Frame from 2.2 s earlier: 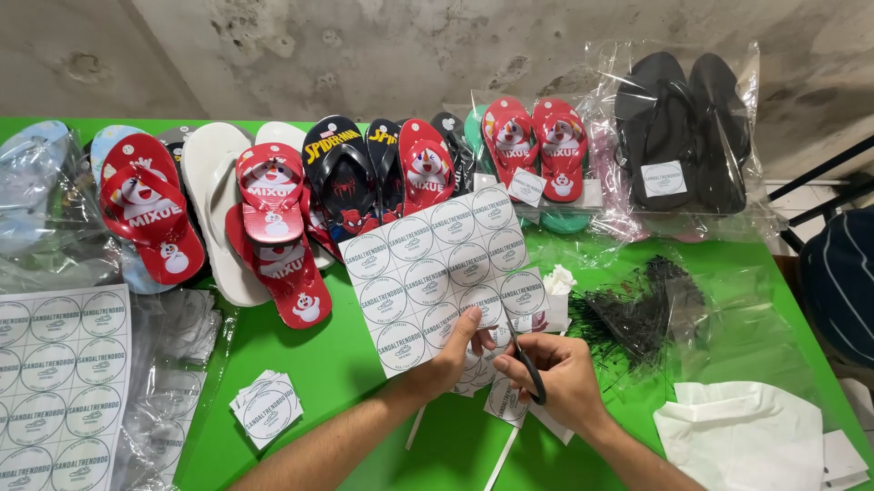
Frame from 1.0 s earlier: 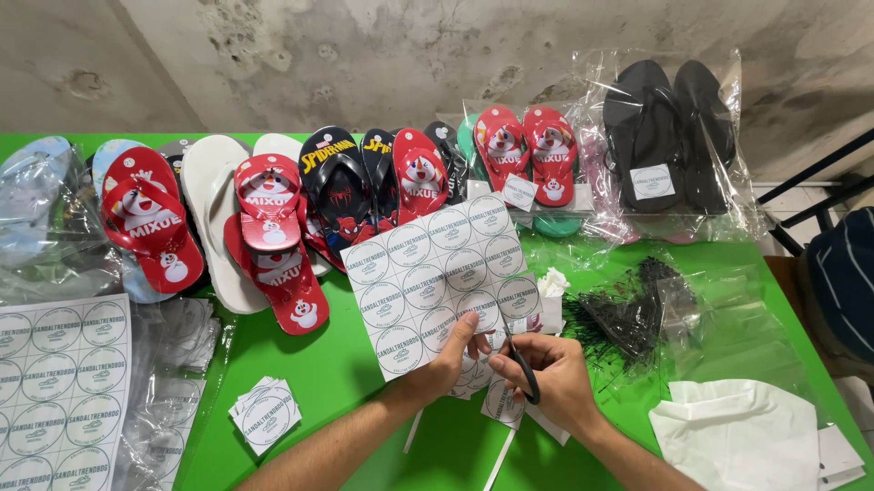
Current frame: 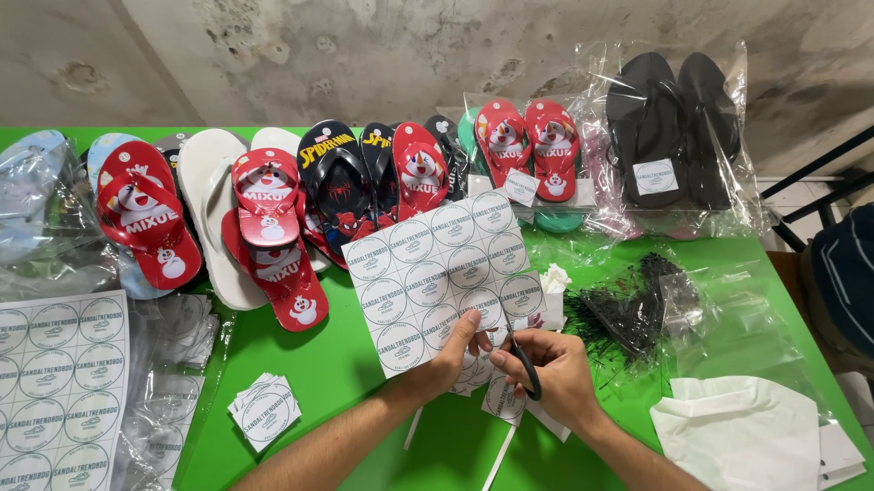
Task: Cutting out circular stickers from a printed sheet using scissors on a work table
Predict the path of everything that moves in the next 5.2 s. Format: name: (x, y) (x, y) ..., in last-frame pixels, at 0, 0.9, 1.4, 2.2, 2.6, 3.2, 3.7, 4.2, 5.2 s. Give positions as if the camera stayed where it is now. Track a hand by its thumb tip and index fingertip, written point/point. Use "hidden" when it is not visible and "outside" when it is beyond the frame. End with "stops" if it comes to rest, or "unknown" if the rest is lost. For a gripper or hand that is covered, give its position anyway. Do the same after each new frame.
left hand: (471, 313)/(484, 352) (475, 317)/(484, 354) (478, 317)/(481, 356) (477, 318)/(482, 356) (479, 318)/(484, 356) (477, 318)/(483, 356) (482, 320)/(485, 356) stops

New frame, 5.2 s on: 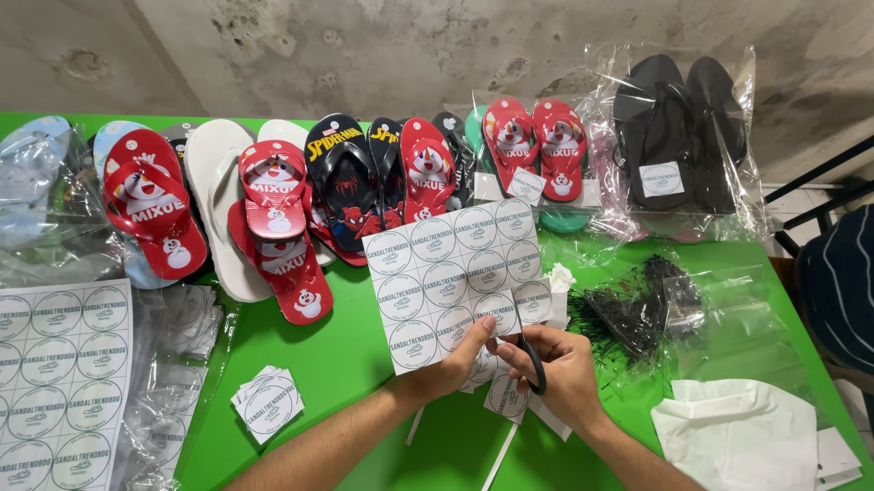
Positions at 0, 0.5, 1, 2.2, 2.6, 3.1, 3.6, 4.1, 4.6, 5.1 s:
black-handled scissors: (524, 344) (521, 349) (547, 337) (512, 357) stops
printed sheet of round stickers: (456, 284) (445, 280) (468, 284) (427, 263) (433, 265) (440, 272) (438, 274) stops
left hand: (493, 319)/(489, 349) (484, 316)/(485, 351) (498, 332)/(506, 329) (462, 298)/(481, 326) (468, 300)/(477, 322) (475, 307)/(474, 335) (474, 307)/(480, 328) (472, 305)/(478, 328) (473, 306)/(479, 332) (471, 306)/(478, 336)
right hand: (501, 351)/(501, 345) (497, 358)/(497, 349) (519, 343)/(527, 324) (494, 374)/(496, 364) (485, 380)/(491, 377) (485, 374)/(490, 370) stops

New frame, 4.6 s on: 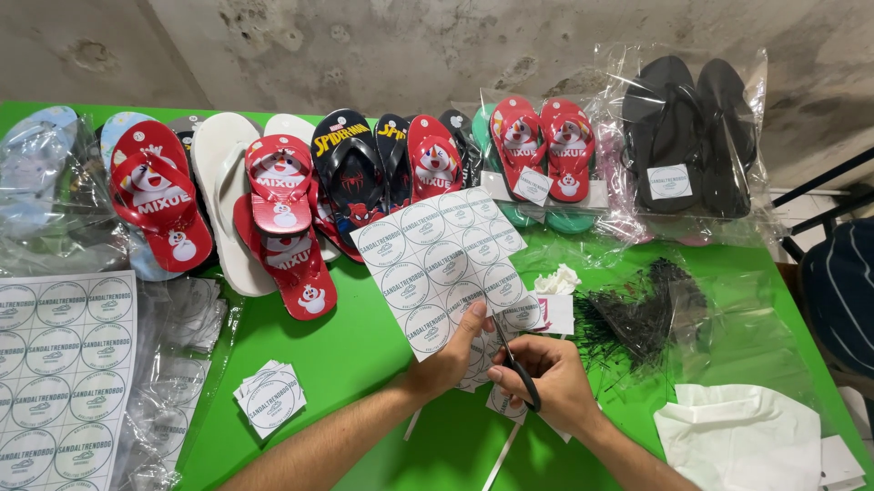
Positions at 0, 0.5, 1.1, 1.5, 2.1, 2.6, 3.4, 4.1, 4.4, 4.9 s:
printed sheet of round stickers: (440, 270) (440, 270) (443, 272) (445, 273) (450, 275) (454, 276) stops
left hand: (480, 305)/(485, 331) (478, 305)/(484, 335) (480, 306)/(485, 338) (482, 309)/(488, 339) (484, 311)/(488, 342) (487, 312)/(491, 342) (491, 318)/(496, 343) stops
right hand: (489, 373)/(495, 369) (489, 372)/(495, 370) (490, 370)/(495, 370) (491, 370)/(496, 370) (491, 368)/(498, 369) (492, 368)/(499, 371) (493, 366)/(500, 368) (494, 365)/(501, 365) (494, 367)/(502, 362) (494, 368)/(509, 358)

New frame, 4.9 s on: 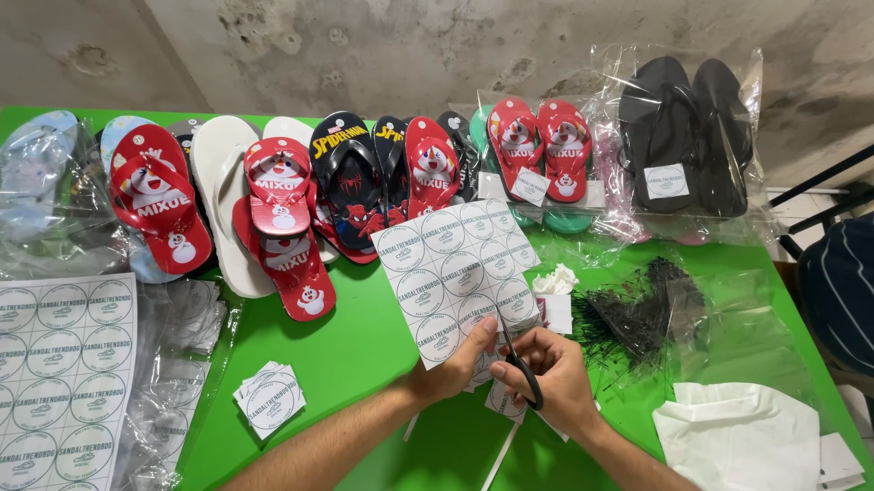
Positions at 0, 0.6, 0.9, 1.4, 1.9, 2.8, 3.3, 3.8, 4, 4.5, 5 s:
left hand: (493, 319)/(490, 343) (493, 320)/(487, 350) (494, 319)/(487, 347) (495, 322)/(488, 352) (498, 325)/(492, 354) (501, 328)/(498, 355) (501, 328)/(501, 356) (505, 329)/(506, 362) (506, 332)/(505, 360) (504, 331)/(507, 347) (504, 332)/(505, 349)

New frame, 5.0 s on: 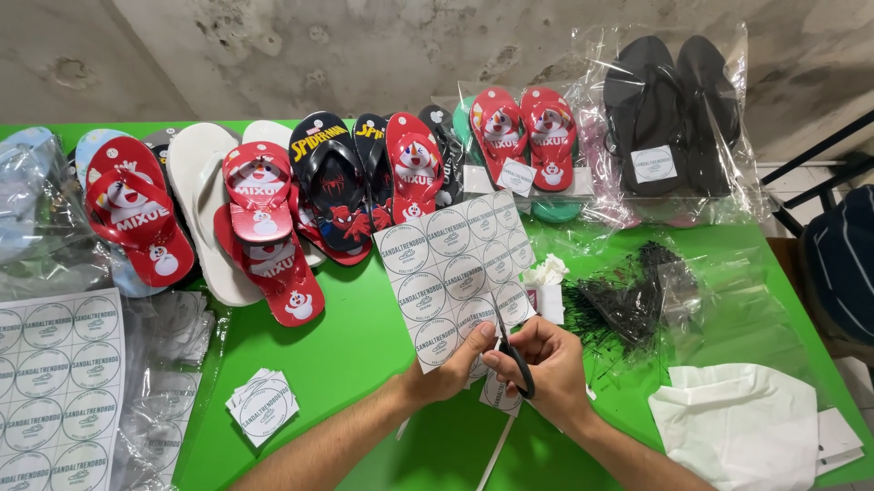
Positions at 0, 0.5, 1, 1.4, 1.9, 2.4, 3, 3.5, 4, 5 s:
printed sheet of round stickers: (455, 276) (454, 275) (459, 272) (444, 261) (439, 258) (425, 251) (480, 265) stops
left hand: (491, 327)/(494, 344) (491, 327)/(494, 346) (472, 311)/(493, 294) (442, 321)/(432, 345) (445, 322)/(489, 313) (453, 289)/(451, 318) (465, 292)/(455, 305) (472, 294)/(460, 283) stops

